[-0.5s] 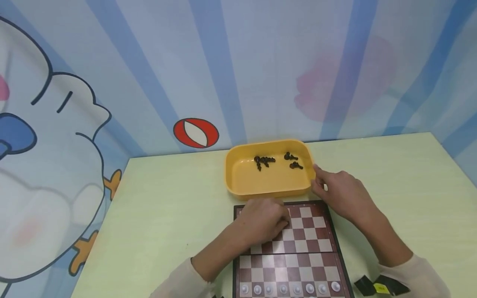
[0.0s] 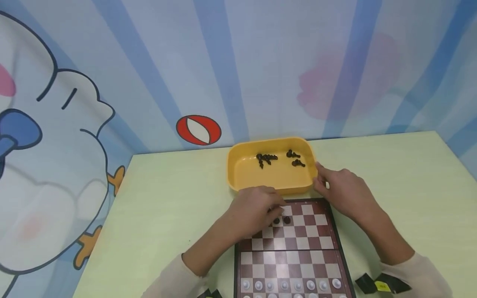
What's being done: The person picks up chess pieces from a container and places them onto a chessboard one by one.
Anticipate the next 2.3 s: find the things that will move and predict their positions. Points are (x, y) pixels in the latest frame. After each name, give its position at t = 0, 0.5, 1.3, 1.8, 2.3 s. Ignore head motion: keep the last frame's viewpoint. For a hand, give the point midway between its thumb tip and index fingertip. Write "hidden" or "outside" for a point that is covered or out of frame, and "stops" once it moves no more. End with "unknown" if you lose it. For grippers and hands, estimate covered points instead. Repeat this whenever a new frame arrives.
left hand: (280, 204) (266, 180) (255, 163) (259, 163) (262, 166)

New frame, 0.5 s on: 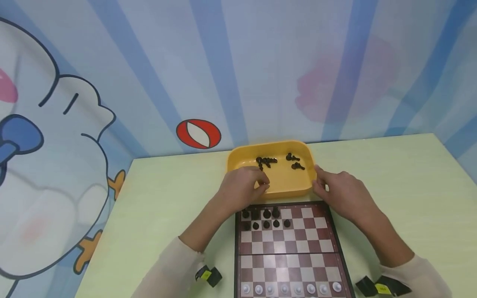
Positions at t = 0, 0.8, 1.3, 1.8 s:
left hand: (265, 183) (255, 166) (258, 167) (262, 169)

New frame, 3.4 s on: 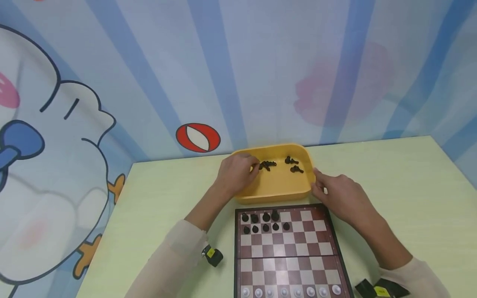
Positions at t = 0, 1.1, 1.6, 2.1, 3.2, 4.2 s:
tall black chess piece: (256, 167) (274, 174) (278, 181) (284, 195) (287, 213) (286, 217)
left hand: (256, 164) (271, 171) (275, 178) (281, 190) (285, 202) (285, 206)

